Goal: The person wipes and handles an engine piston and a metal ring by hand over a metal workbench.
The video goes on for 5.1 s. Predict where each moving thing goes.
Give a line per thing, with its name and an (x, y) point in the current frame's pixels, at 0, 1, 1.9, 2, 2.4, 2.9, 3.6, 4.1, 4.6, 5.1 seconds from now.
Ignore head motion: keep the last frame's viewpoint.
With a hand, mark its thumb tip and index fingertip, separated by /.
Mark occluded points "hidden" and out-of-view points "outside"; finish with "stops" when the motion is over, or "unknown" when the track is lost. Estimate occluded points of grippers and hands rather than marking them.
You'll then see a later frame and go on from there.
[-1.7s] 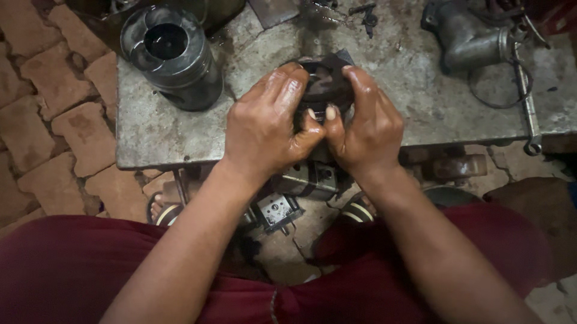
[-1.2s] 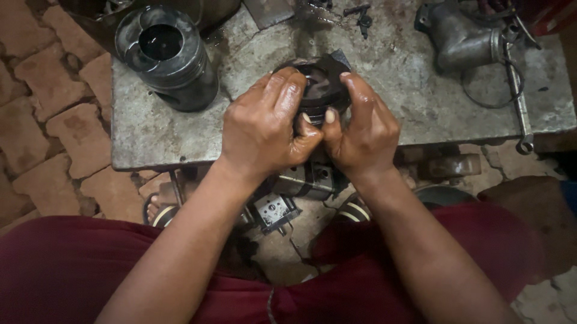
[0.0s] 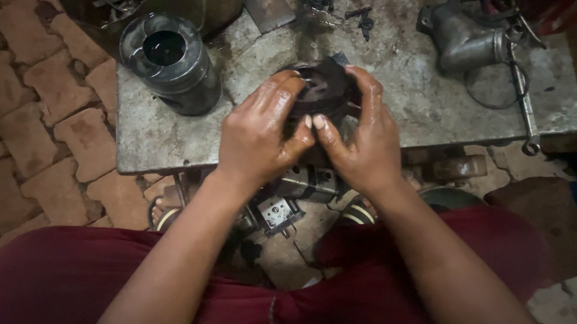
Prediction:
dark oily engine piston with ring: (321, 97) (320, 103) (318, 107) (316, 108) (319, 109) (324, 114) stops
left hand: (308, 117)/(298, 80) (319, 133)/(304, 85) (315, 132)/(303, 87) (314, 132)/(305, 86) (310, 139)/(308, 92) (308, 143)/(313, 97) (315, 141)/(317, 84) (311, 140)/(310, 84) (313, 142)/(303, 76) (312, 139)/(286, 81)
right hand: (315, 120)/(351, 68) (321, 133)/(334, 74) (319, 136)/(324, 84) (321, 139)/(325, 87) (314, 147)/(324, 81) (298, 148)/(324, 87) (301, 151)/(325, 69) (301, 154)/(323, 74) (305, 157)/(325, 76) (312, 156)/(329, 74)

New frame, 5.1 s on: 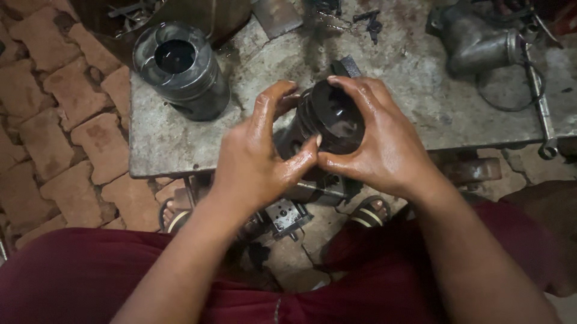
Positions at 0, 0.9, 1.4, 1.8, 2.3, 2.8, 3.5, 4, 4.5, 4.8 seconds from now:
dark oily engine piston with ring: (325, 121) (330, 119) (331, 111) (331, 109) (322, 110) (317, 110) (312, 114) (316, 115) stops
left hand: (316, 143)/(289, 87) (321, 147)/(300, 83) (321, 130)/(295, 94) (314, 131)/(292, 97) (320, 130)/(283, 79) (310, 141)/(284, 84) (310, 143)/(283, 86) (306, 141)/(291, 88) stops
right hand: (317, 160)/(333, 78) (318, 169)/(349, 61) (319, 149)/(375, 59) (311, 140)/(371, 64) (307, 142)/(353, 68) (299, 136)/(346, 76) (293, 142)/(341, 86) (290, 141)/(345, 89) (291, 145)/(345, 89) (301, 142)/(348, 84)

